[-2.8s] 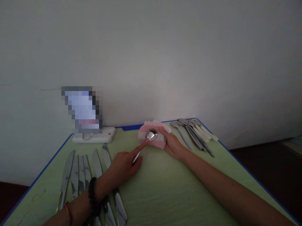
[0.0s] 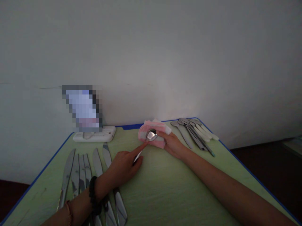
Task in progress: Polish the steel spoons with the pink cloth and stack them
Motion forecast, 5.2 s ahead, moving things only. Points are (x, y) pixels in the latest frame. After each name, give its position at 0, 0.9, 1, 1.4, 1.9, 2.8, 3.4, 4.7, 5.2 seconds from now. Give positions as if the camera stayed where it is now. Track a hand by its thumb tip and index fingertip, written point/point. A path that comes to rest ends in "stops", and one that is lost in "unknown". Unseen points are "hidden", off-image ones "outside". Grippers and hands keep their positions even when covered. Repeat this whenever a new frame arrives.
steel spoon: (147, 139) (147, 140) (147, 140) (147, 140) (147, 140) (147, 140) (147, 140) (147, 136) (144, 134)
pink and white striped cloth: (154, 133) (154, 133) (154, 133) (154, 133) (154, 133) (153, 133) (153, 133) (155, 128) (146, 126)
left hand: (140, 156)/(146, 143) (140, 156)/(146, 143) (140, 156)/(145, 143) (140, 156)/(145, 144) (140, 156)/(146, 144) (140, 156)/(146, 143) (140, 156)/(145, 143) (136, 144)/(136, 140) (133, 143)/(131, 139)
right hand: (156, 132)/(153, 124) (156, 132)/(153, 124) (156, 132)/(153, 124) (156, 132)/(153, 125) (156, 131)/(152, 123) (162, 123)/(153, 124) (161, 123)/(153, 124) (161, 121)/(156, 120) (154, 118)/(149, 117)

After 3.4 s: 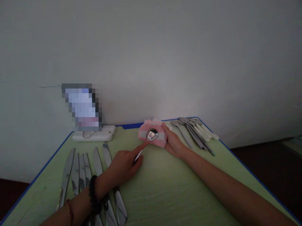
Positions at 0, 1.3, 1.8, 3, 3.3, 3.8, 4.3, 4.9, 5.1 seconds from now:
steel spoon: (147, 139) (147, 136) (144, 134) (141, 135) (144, 137) (143, 134) (141, 131) (143, 135) (142, 136)
pink and white striped cloth: (153, 132) (155, 127) (146, 125) (144, 127) (146, 128) stops
left hand: (140, 155)/(145, 142) (136, 143)/(136, 139) (133, 142)/(131, 138) (136, 144)/(134, 141) (139, 145)/(139, 147) (136, 140)/(140, 141) (133, 139)/(136, 133) (137, 141)/(138, 140) (138, 143)/(140, 145)
right hand: (161, 122)/(153, 123) (161, 121)/(156, 119) (154, 117)/(149, 117) (153, 118)/(147, 119) (154, 119)/(149, 120) (159, 117)/(151, 117) (157, 117)/(149, 117) (151, 122)/(149, 119) (149, 122)/(146, 122)

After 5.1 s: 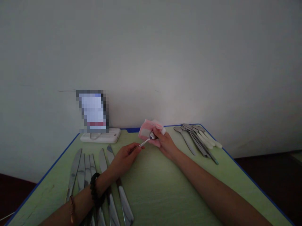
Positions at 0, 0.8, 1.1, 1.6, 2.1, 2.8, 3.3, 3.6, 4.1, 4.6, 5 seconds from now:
steel spoon: (146, 141) (141, 142) (143, 140) (146, 139) (143, 135) (146, 144) (149, 142) (147, 138) (148, 138) (147, 136) (144, 134)
pink and white striped cloth: (151, 131) (145, 130) (147, 130) (152, 130) (152, 131) (149, 133) (154, 131) (150, 131) (155, 129) stops
left hand: (142, 147)/(144, 149) (140, 144)/(143, 145) (140, 145)/(143, 143) (139, 144)/(144, 143) (136, 142)/(137, 138) (145, 155)/(142, 162) (145, 155)/(148, 160) (143, 150)/(147, 155) (143, 151)/(145, 156) (140, 146)/(143, 152) (139, 145)/(141, 149)
right hand: (154, 128)/(151, 127) (147, 135)/(142, 129) (150, 132)/(147, 125) (159, 123)/(151, 126) (160, 126)/(156, 128) (149, 132)/(149, 133) (157, 124)/(153, 129) (156, 126)/(149, 131) (156, 127)/(155, 126) (156, 130)/(155, 125) (156, 127)/(155, 124)

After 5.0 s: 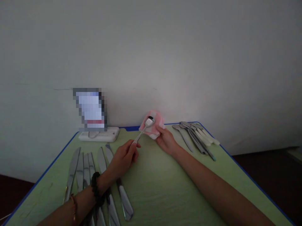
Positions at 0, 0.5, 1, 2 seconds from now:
steel spoon: (143, 131) (145, 134) (142, 132) (143, 143)
pink and white striped cloth: (152, 124) (154, 124) (154, 125) (150, 134)
left hand: (137, 143)/(140, 147) (141, 147)/(142, 149) (139, 144)/(139, 149) (142, 152)/(141, 156)
right hand: (155, 125)/(153, 122) (162, 123)/(156, 120) (161, 124)/(158, 124) (150, 130)/(149, 128)

